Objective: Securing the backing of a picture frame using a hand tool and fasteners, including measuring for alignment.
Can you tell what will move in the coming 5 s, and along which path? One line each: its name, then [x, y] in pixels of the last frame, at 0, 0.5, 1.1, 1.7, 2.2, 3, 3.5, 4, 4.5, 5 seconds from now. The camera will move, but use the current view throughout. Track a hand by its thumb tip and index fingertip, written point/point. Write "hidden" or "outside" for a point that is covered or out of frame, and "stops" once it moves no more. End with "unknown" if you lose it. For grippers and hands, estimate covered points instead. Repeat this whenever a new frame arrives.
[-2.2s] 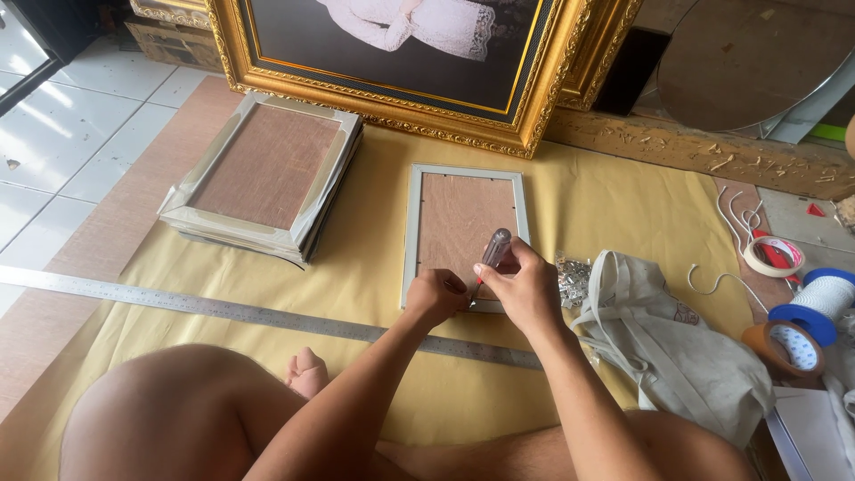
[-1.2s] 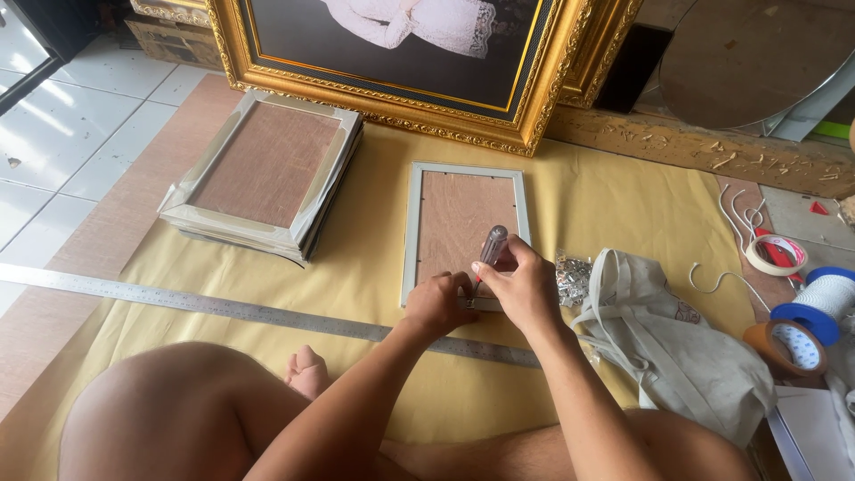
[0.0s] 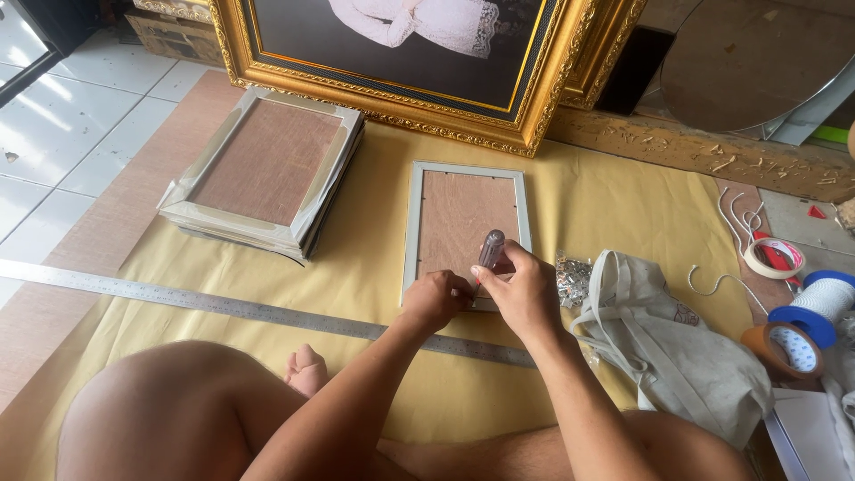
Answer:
screwdriver with clear handle and red collar: [485, 265] [487, 266] [489, 264] [486, 268] [484, 265] [481, 267] [486, 268] [488, 268] [487, 282] [488, 288]
left hand: [463, 302]/[470, 299] [462, 300]/[468, 299] [461, 300]/[468, 298] [454, 304]/[463, 303] [461, 317]/[468, 301] [465, 314]/[467, 302] [462, 309]/[467, 300] [465, 308]/[469, 301] [459, 317]/[464, 301] [449, 338]/[460, 306]
right hand: [481, 273]/[487, 255] [481, 272]/[489, 255] [483, 272]/[491, 255] [481, 276]/[491, 261] [477, 275]/[489, 263] [475, 275]/[488, 265] [481, 280]/[491, 265] [492, 262]/[492, 244] [496, 264]/[502, 270] [490, 274]/[493, 290]

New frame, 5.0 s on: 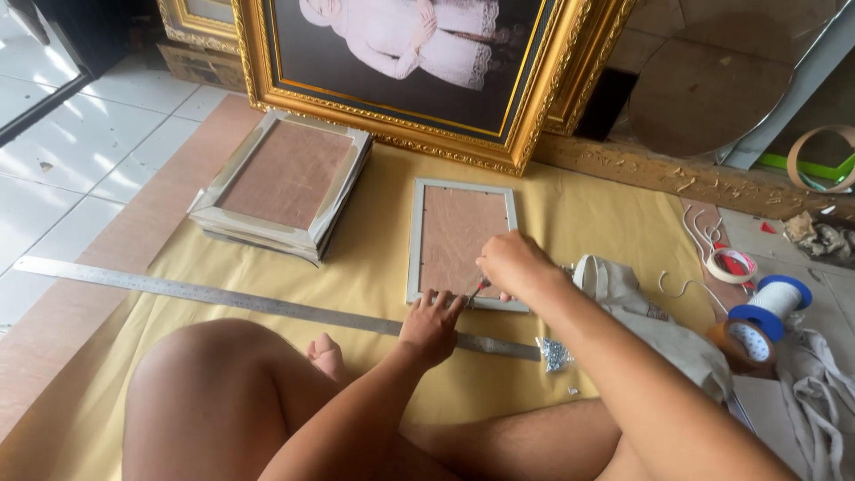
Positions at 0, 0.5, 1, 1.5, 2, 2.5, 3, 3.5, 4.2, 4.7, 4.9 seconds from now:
left hand: [449, 332]/[459, 303] [459, 339]/[467, 306] [464, 342]/[468, 305] [465, 347]/[467, 309] stops
right hand: [487, 268]/[489, 283] [488, 273]/[478, 278] [497, 275]/[478, 279] [497, 274]/[489, 251] [493, 256]/[505, 258] [490, 256]/[498, 274] [490, 261]/[501, 277] [482, 267]/[481, 270] [482, 260]/[483, 271] [478, 264]/[481, 269] [494, 257]/[500, 268]

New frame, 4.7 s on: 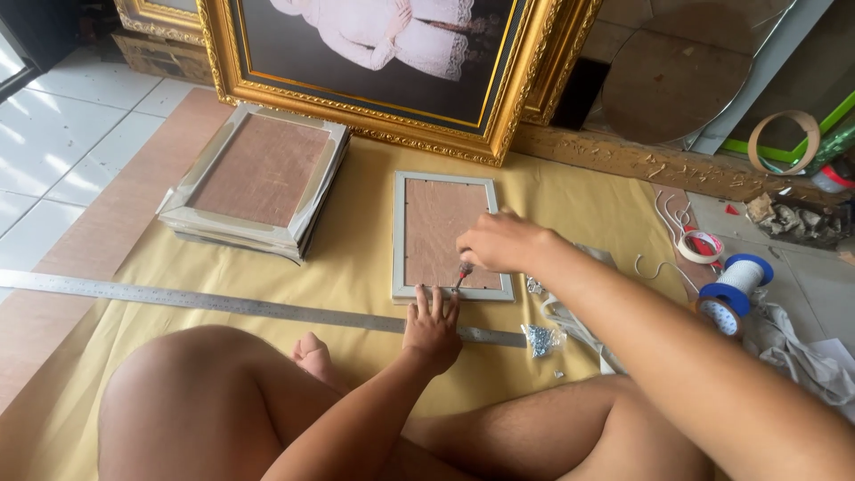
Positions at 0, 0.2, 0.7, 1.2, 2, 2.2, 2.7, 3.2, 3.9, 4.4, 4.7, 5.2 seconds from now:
right hand: [466, 255]/[469, 260] [482, 247]/[488, 258] [479, 247]/[480, 255] [474, 258]/[478, 267] [486, 275]/[484, 250] [486, 272]/[471, 280] [489, 270]/[473, 274] [465, 266]/[459, 246] [484, 255]/[463, 244] [471, 251]/[478, 250] [477, 263]/[469, 271] [488, 249]/[461, 248]

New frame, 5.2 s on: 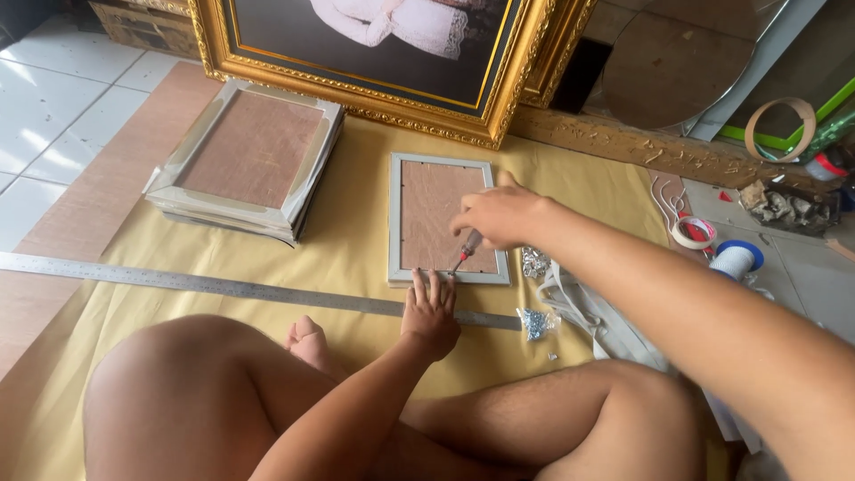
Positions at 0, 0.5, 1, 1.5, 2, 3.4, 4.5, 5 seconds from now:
screwdriver with clear handle and red collar: [470, 246] [464, 254] [462, 254] [465, 252] [462, 259] [459, 253] [468, 252] [467, 332]
left hand: [454, 324]/[449, 280] [453, 322]/[448, 281] [454, 324]/[447, 282] [454, 325]/[449, 281] [455, 326]/[451, 281] [454, 324]/[446, 282] [447, 325]/[444, 281] [387, 258]/[371, 246]
right hand: [487, 233]/[459, 231] [462, 245]/[476, 237] [465, 237]/[472, 245] [466, 235]/[471, 247] [469, 254]/[465, 259] [459, 247]/[457, 246] [476, 238]/[474, 248] [495, 343]/[479, 325]

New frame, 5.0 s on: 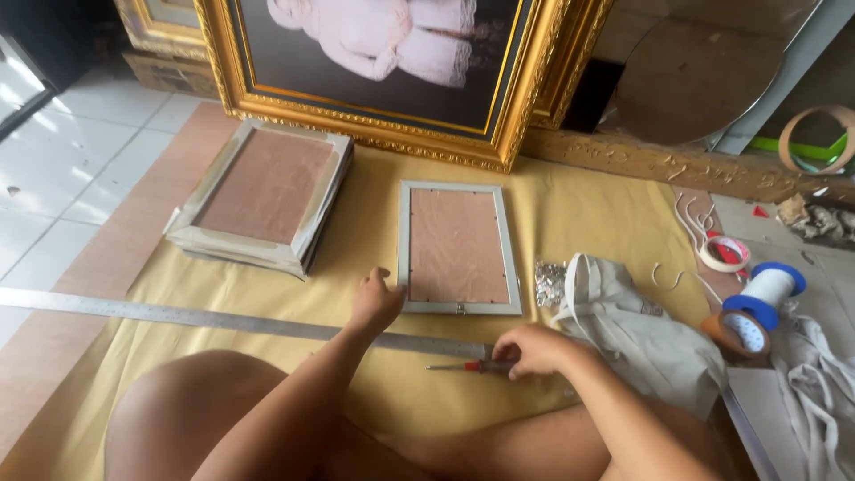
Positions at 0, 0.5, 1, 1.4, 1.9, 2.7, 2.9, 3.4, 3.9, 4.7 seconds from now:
small white picture frame with plywood backing: [457, 247] [454, 241] [458, 248] [496, 242] [455, 242] [450, 257] stops
long steel ruler: [247, 325] [247, 325] [247, 325] [247, 325] [247, 325] [247, 325] [270, 325] [252, 299] [259, 305] [262, 302]
left hand: [402, 289]/[388, 275] [417, 268]/[393, 259] [396, 253]/[376, 252] [397, 260]/[368, 274] [394, 275]/[376, 280] [390, 348]/[409, 319] [390, 349]/[402, 327] [411, 302]/[384, 297] [375, 302]/[363, 299] [366, 298]/[370, 295]
right hand: [513, 378]/[496, 358] [491, 272]/[504, 259] [512, 257]/[518, 264] [528, 246]/[527, 256] [484, 277]/[478, 290] [475, 359]/[479, 349] [478, 358]/[479, 336] [518, 286]/[530, 280] [538, 286]/[538, 283] [547, 297]/[544, 285]

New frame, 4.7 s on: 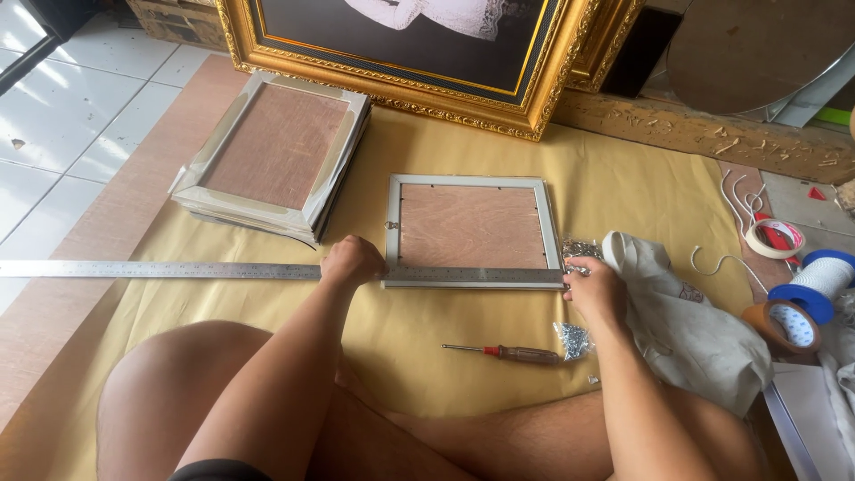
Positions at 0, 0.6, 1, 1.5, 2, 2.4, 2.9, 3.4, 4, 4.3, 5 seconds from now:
screwdriver with clear handle and red collar: [505, 351] [505, 351] [505, 351] [487, 327] [533, 249] [518, 237] [533, 248] [603, 250] [582, 261] [573, 261] [564, 238]
right hand: [576, 277]/[573, 265] [573, 280]/[570, 267] [554, 281]/[560, 270] [509, 330]/[503, 317] [585, 229]/[551, 241] [555, 228]/[525, 229] [517, 246]/[520, 239] [598, 242]/[601, 240] [578, 260]/[580, 253] [583, 249]/[583, 243] [560, 230]/[543, 234]

